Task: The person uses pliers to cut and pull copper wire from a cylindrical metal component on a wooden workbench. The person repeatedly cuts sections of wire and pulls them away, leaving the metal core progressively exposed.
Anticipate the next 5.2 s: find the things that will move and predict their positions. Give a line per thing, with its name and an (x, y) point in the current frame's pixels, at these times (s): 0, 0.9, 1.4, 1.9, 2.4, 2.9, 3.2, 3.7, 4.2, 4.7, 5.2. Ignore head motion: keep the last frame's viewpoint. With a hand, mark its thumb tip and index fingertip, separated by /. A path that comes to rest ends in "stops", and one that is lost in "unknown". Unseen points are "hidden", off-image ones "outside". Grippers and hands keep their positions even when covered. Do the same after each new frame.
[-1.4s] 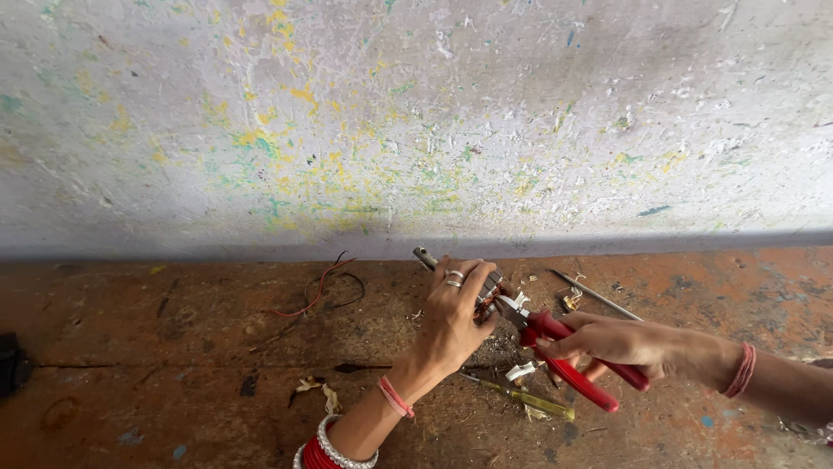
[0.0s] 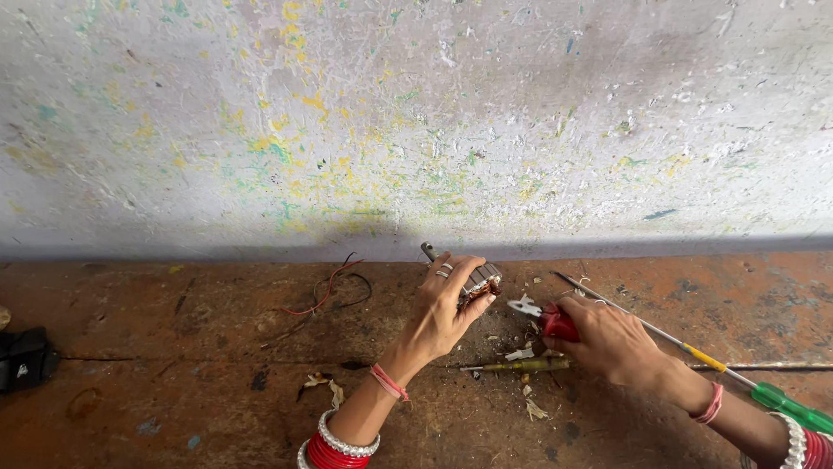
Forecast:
metal motor stator with copper windings: (476, 283) (458, 287) (459, 289) (457, 292) (460, 290) (462, 291) (474, 292) (461, 292) stops
red-handled pliers: (552, 320) (563, 302) stops
small yellow tester screwdriver: (521, 366) (509, 360) (537, 301) (495, 276) (489, 273) (487, 276) (554, 248) (489, 297) (486, 295) (521, 263) (495, 345)
left hand: (491, 297)/(482, 264) (439, 258)/(450, 245) (444, 262)/(445, 254) (449, 265)/(454, 253) (448, 266)/(457, 255) (449, 266)/(458, 252) (483, 294)/(483, 275) (444, 271)/(455, 256) (444, 269)/(454, 253) (440, 272)/(452, 259) (459, 272)/(457, 254)
right hand: (548, 338)/(553, 313) (514, 380)/(517, 350) (539, 315)/(531, 299) (504, 303)/(490, 271) (495, 307)/(484, 276) (496, 306)/(481, 271) (548, 262)/(545, 233) (499, 318)/(497, 298) (494, 314)/(488, 295) (529, 281)/(526, 270) (498, 341)/(505, 323)

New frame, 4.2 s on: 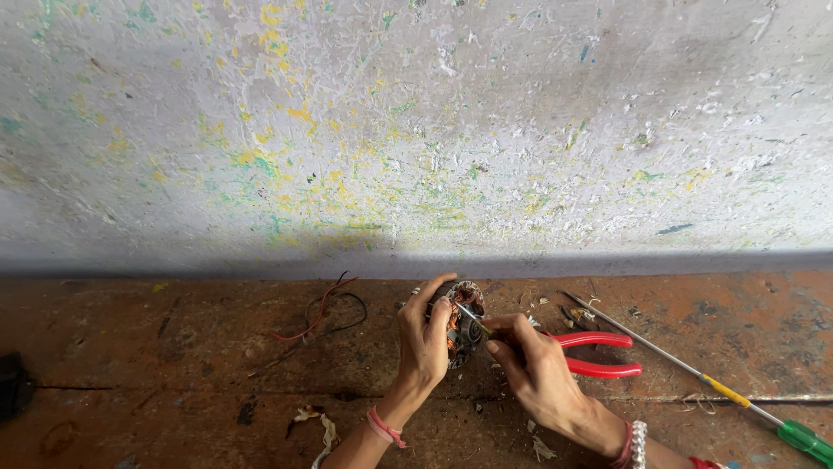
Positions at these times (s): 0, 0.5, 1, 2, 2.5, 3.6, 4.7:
metal motor stator with copper windings: (462, 322) (457, 325) (458, 324) (456, 329) (462, 325) (483, 323) (455, 328)
red-handled pliers: (581, 354) (581, 354) (581, 354) (569, 329) (593, 307) (578, 318) (556, 334)
small yellow tester screwdriver: (488, 331) (525, 293) (499, 387) (518, 401) stops
left hand: (441, 300)/(452, 280) (437, 301)/(450, 285) (458, 304)/(455, 282) (448, 332)/(458, 295) (458, 324)/(432, 303) (482, 347)/(467, 307) (434, 300)/(444, 314)
right hand: (496, 347)/(489, 326) (534, 311)/(531, 299) (502, 381)/(509, 361) (579, 343)/(567, 315) (576, 320)/(561, 306) (574, 323)/(568, 311) (575, 325)/(552, 296)

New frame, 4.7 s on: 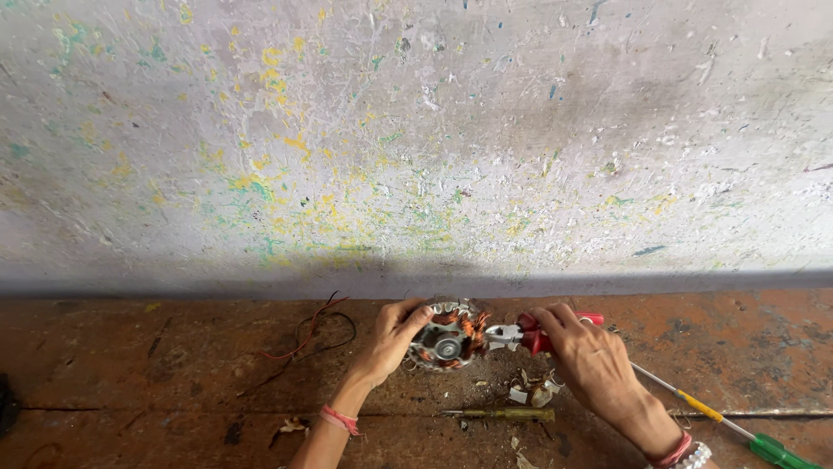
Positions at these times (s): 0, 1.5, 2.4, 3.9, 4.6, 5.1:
red-handled pliers: (536, 336) (526, 345) (525, 361) (581, 333) (544, 354) (531, 353)
left hand: (426, 311)/(436, 325) (430, 307)/(432, 326) (444, 319)/(440, 332) (419, 295)/(415, 328) stops
right hand: (560, 335)/(537, 307) (551, 353)/(542, 330) (560, 364)/(543, 370) (566, 347)/(557, 350) (575, 368)/(544, 327) (562, 373)/(535, 325)

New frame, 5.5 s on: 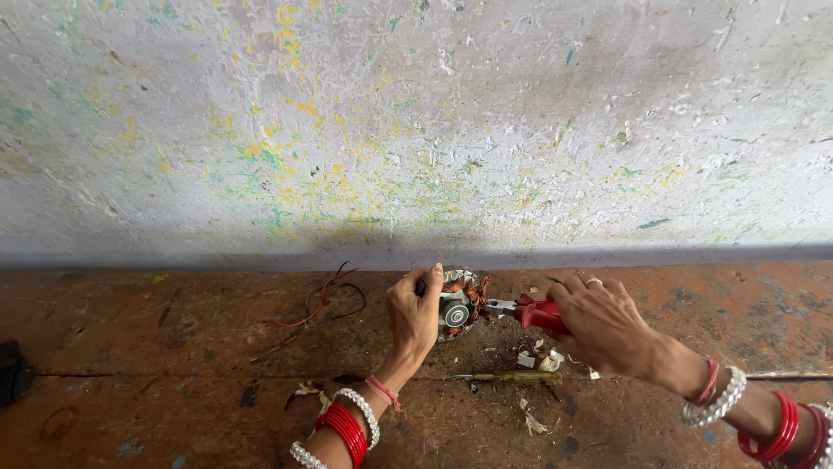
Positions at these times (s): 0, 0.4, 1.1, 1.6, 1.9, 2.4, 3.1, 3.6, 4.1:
metal motor stator with copper windings: (457, 304) (462, 306) (467, 307) (468, 310) (471, 313) (468, 319) stops
red-handled pliers: (535, 314) (541, 322) (544, 309) (544, 321) (549, 326) (540, 333) (597, 327) stops
left hand: (435, 268)/(437, 297) (443, 273)/(439, 302) (448, 279)/(445, 301) (458, 287)/(449, 306) (458, 288)/(453, 304) (450, 283)/(447, 307) (444, 274)/(444, 306) stops
right hand: (559, 332)/(558, 302) (560, 335)/(553, 327) (554, 319)/(552, 291) (556, 317)/(562, 315) (569, 324)/(564, 319) (552, 326)/(537, 308) (559, 332)/(546, 308) (510, 333)/(506, 309) (510, 326)/(503, 308)

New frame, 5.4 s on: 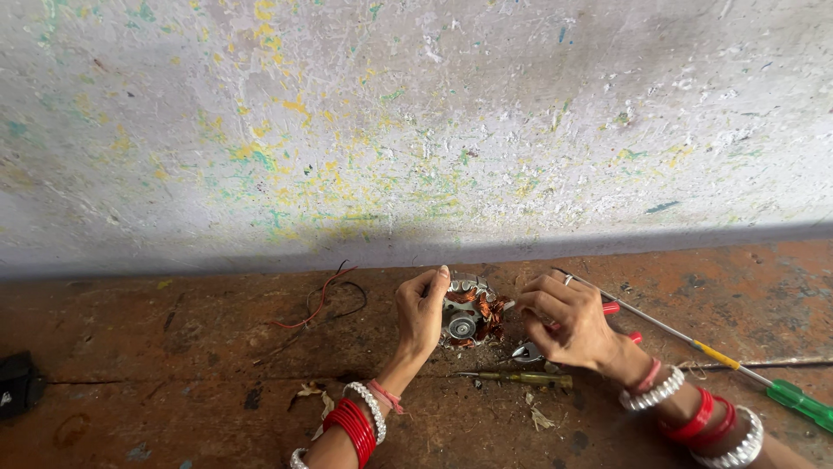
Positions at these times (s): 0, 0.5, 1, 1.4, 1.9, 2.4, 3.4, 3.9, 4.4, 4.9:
right hand: (534, 308)/(520, 304) (505, 335)/(505, 317) (509, 331)/(502, 323) (510, 322)/(504, 304) (505, 325)/(497, 298) (507, 328)/(499, 297) (509, 324)/(500, 292) (502, 317)/(501, 295) (598, 302)/(555, 300) (596, 355)/(551, 308)

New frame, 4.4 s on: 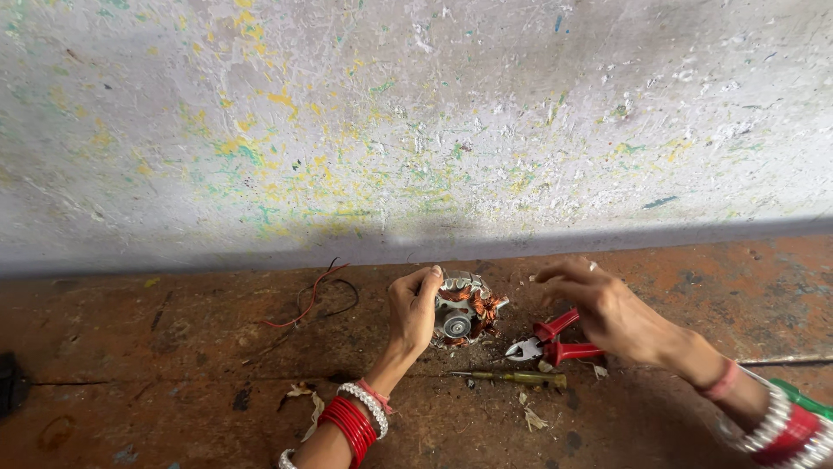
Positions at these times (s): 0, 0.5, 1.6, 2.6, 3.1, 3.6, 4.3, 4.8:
red-handled pliers: (556, 343) (552, 344) (542, 295) (538, 299) (534, 304) (536, 307) (544, 307) (542, 310)
left hand: (433, 270)/(435, 300) (432, 269)/(431, 302) (433, 270)/(433, 303) (430, 271)/(432, 303) (431, 272)/(431, 303) (430, 272)/(430, 303) (422, 283)/(431, 310) (438, 287)/(439, 312)
right hand: (593, 305)/(549, 303) (591, 358)/(546, 311) (577, 290)/(543, 251) (543, 303)/(534, 259) (532, 290)/(543, 279) (568, 312)/(535, 299) (563, 325)/(553, 273) (545, 335)/(555, 282)

